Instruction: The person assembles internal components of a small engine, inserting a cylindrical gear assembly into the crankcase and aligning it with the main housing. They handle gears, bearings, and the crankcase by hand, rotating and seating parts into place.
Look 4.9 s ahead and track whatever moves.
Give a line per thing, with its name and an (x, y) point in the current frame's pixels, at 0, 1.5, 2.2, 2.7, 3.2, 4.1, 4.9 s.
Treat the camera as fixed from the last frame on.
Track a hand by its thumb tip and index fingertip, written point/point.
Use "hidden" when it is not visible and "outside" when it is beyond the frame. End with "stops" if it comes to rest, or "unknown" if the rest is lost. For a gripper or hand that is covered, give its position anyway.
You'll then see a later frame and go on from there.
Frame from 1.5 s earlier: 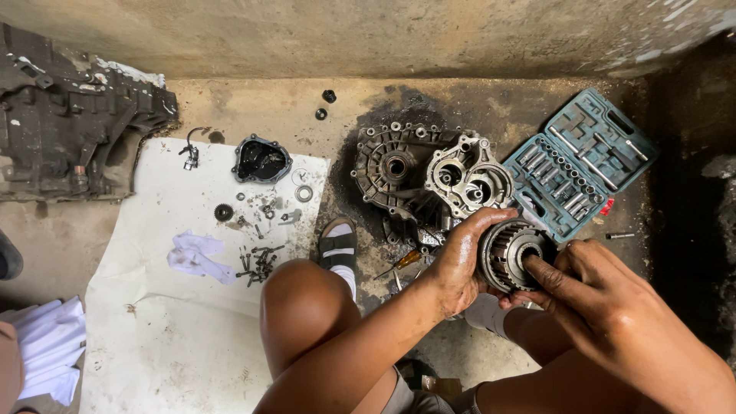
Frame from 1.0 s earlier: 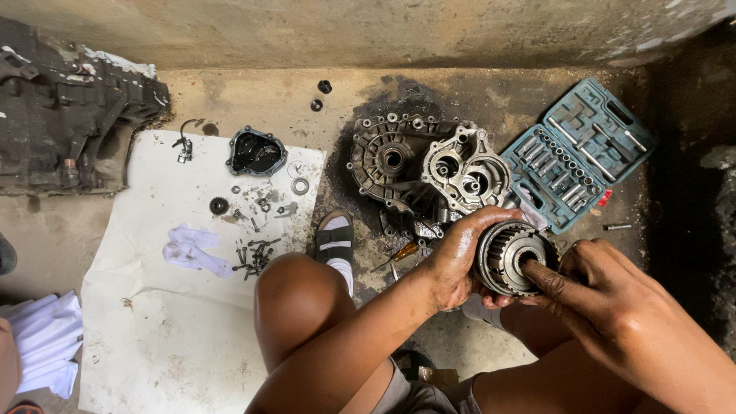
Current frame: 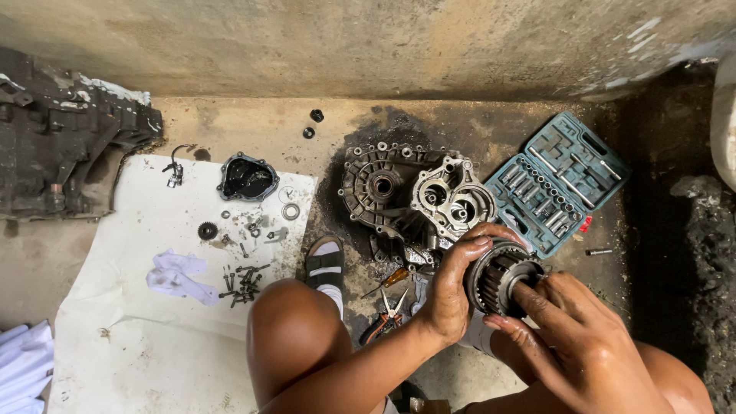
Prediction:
helical gear with synchronizer ring: (489, 274) (491, 276) (492, 281) (481, 278) (483, 286) (480, 286) (477, 276)
splined synchronizer hub: (509, 282) (511, 284) (508, 288) (496, 285) (488, 294) (488, 293) (500, 307)
left hand: (479, 240)/(512, 244) (488, 242)/(523, 250) (485, 243)/(517, 247) (482, 243)/(511, 251) (476, 250)/(510, 270) (465, 246)/(511, 260) (467, 241)/(502, 250)
right hand: (512, 333)/(522, 292) (513, 342)/(509, 296) (500, 340)/(501, 298) (488, 336)/(491, 295) (576, 288)/(561, 267) (560, 319)/(541, 306) (481, 349)/(503, 311)

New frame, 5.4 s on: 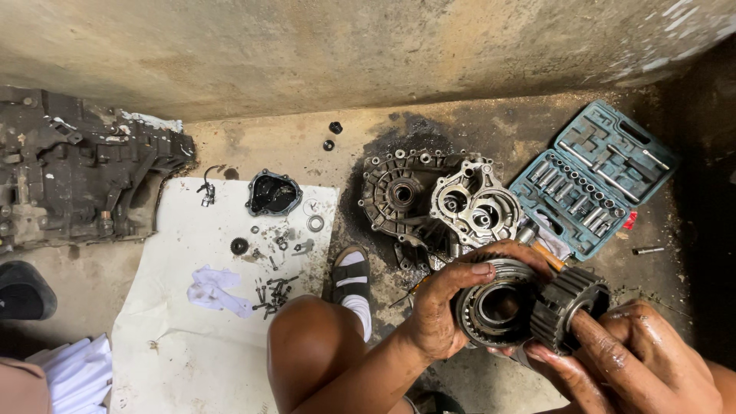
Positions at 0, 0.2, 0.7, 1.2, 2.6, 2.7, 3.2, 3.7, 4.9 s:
helical gear with synchronizer ring: (498, 304) (498, 304) (497, 293) (507, 278) (501, 303) (503, 300) (496, 304) (503, 304) (490, 307)
splined synchronizer hub: (569, 310) (574, 312) (613, 276) (597, 276) (556, 276) (560, 275) (557, 282) (561, 279) (551, 286)
left hand: (479, 265)/(531, 278) (480, 263)/(534, 278) (476, 249)/(523, 269) (472, 232)/(540, 228) (476, 253)/(516, 259) (477, 253)/(517, 260) (470, 248)/(507, 280) (465, 265)/(506, 261) (439, 276)/(491, 254)
right hand: (545, 362)/(576, 321) (549, 360)/(580, 320) (591, 323)/(621, 286) (578, 325)/(604, 283) (544, 300)/(560, 275) (544, 296)/(564, 273) (538, 299)/(555, 272) (544, 293)/(562, 278) (538, 316)/(554, 281)

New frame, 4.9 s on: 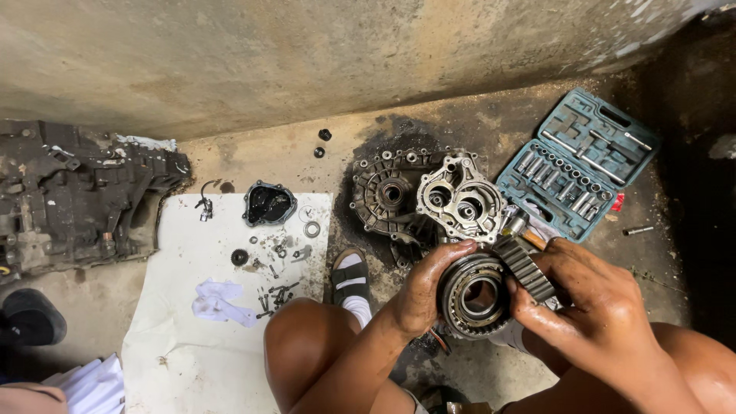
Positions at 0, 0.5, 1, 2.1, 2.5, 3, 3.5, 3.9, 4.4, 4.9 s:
helical gear with synchronizer ring: (475, 296) (468, 291) (471, 300) (470, 263) (466, 267) (459, 266) (457, 267) (461, 268) (460, 270) (473, 289)
splined synchronizer hub: (526, 270) (522, 268) (523, 272) (491, 276) (487, 281) (483, 285) (483, 283) (482, 282) (466, 276) (489, 299)
left hand: (423, 270)/(473, 246) (446, 254)/(470, 246) (433, 284)/(460, 250) (455, 238)/(483, 235) (464, 247)/(492, 246) (457, 252)/(485, 243) (453, 261)/(482, 239) (463, 263)/(489, 245) (435, 244)/(489, 260) (474, 274)/(509, 256)
right hand: (516, 300)/(529, 265) (516, 298)/(526, 268) (511, 298)/(526, 266) (488, 321)/(497, 280) (486, 334)/(495, 294) (477, 332)/(492, 293) (480, 328)/(491, 292) (476, 331)/(487, 287) (595, 268)/(582, 230) (537, 312)/(533, 279)

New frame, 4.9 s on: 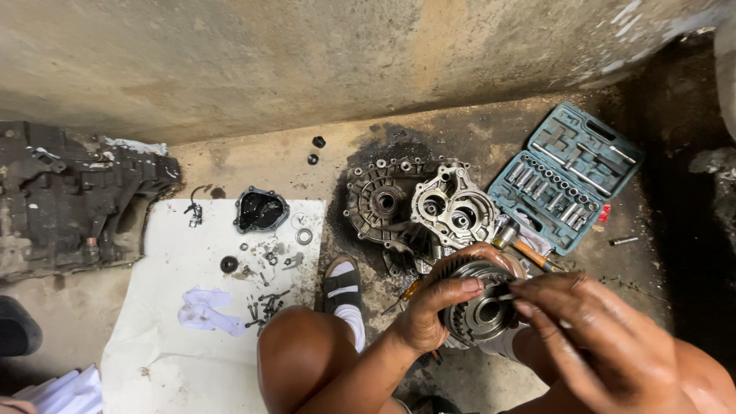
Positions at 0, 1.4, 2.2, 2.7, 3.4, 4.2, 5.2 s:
helical gear with synchronizer ring: (469, 297) (479, 300) (476, 305) (466, 300) (453, 295) (445, 295) (438, 292)
splined synchronizer hub: (485, 307) (500, 312) (495, 314) (486, 310) (482, 304) (472, 299) (464, 291)
left hand: (470, 282)/(504, 264) (496, 284)/(507, 290) (492, 289)/(510, 287) (485, 288)/(495, 289) (476, 300)/(479, 264) (460, 307)/(455, 250) (454, 305)/(447, 250)
right hand: (532, 320)/(529, 288) (506, 325)/(528, 300) (515, 351)/(520, 308) (515, 327)/(515, 297) (505, 305)/(509, 291) (488, 316)/(486, 321) (478, 311)/(474, 317)

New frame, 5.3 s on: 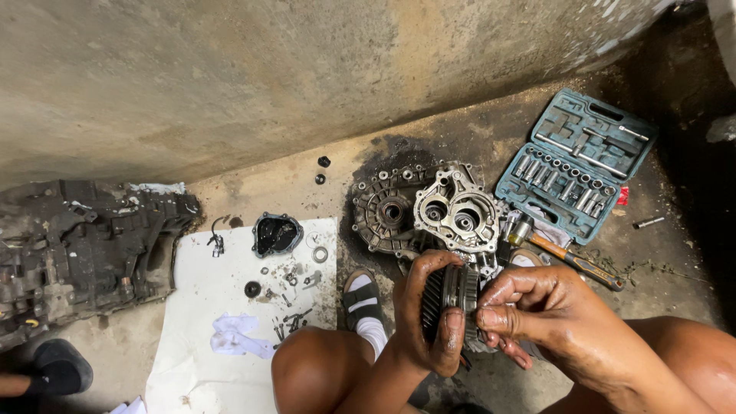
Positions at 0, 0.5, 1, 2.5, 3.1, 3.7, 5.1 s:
helical gear with synchronizer ring: (442, 300) (468, 305) (482, 316) (489, 313) (490, 310) (482, 304) (438, 301)
splined synchronizer hub: (468, 299) (482, 315) (492, 319) (501, 312) (504, 309) (495, 303) (445, 300)
small metal synchronizer key: hidden hidden (487, 284) (498, 275) (500, 274) hidden hidden
left hand: (456, 312)/(448, 257) (455, 278)/(486, 269) (464, 259)/(513, 284) (483, 256)/(525, 298) (482, 254)/(523, 300) (473, 251)/(515, 295) (409, 252)/(475, 271)
right hand: (485, 315)/(484, 322) (493, 309)/(497, 284) (509, 299)/(499, 276) (518, 292)/(514, 272) (520, 289)/(511, 266) (521, 292)/(500, 260) (594, 243)/(592, 246)

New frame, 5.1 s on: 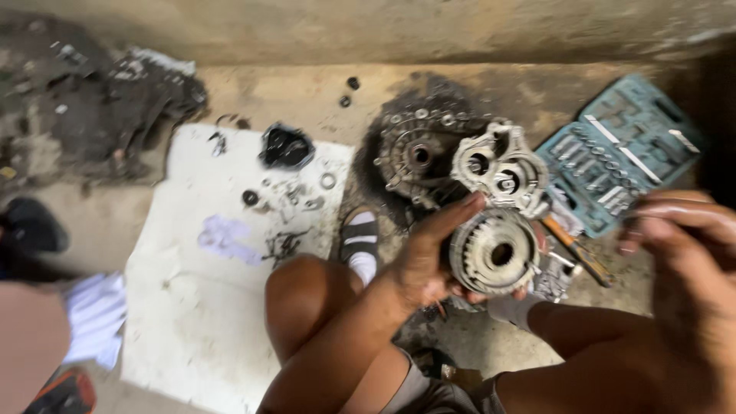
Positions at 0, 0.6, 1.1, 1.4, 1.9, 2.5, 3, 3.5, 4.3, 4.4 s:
helical gear with synchronizer ring: (491, 252) (245, 227) (324, 210) (318, 206) (314, 204) (321, 200) (319, 199) (308, 182) stops
splined synchronizer hub: (499, 253) (246, 227) (327, 208) (320, 205) (316, 204) (321, 200) (320, 199) (308, 181) stops
left hand: (471, 194)/(532, 231) (219, 211)/(242, 205) (319, 195)/(322, 197) (307, 194)/(303, 204) (303, 195)/(310, 200) (310, 199)/(306, 196) (315, 205)/(307, 190) (330, 195)/(323, 192) (471, 185)/(460, 155) (463, 192)/(461, 169)
right hand: (659, 235)/(653, 237) (526, 289)/(518, 279) (371, 216)/(371, 217) (353, 206)/(352, 206) (344, 192)/(344, 194) (339, 178)/(338, 178) (332, 173)/(328, 169) (361, 234)/(361, 228) (494, 171)/(524, 182) (494, 178)/(525, 188)

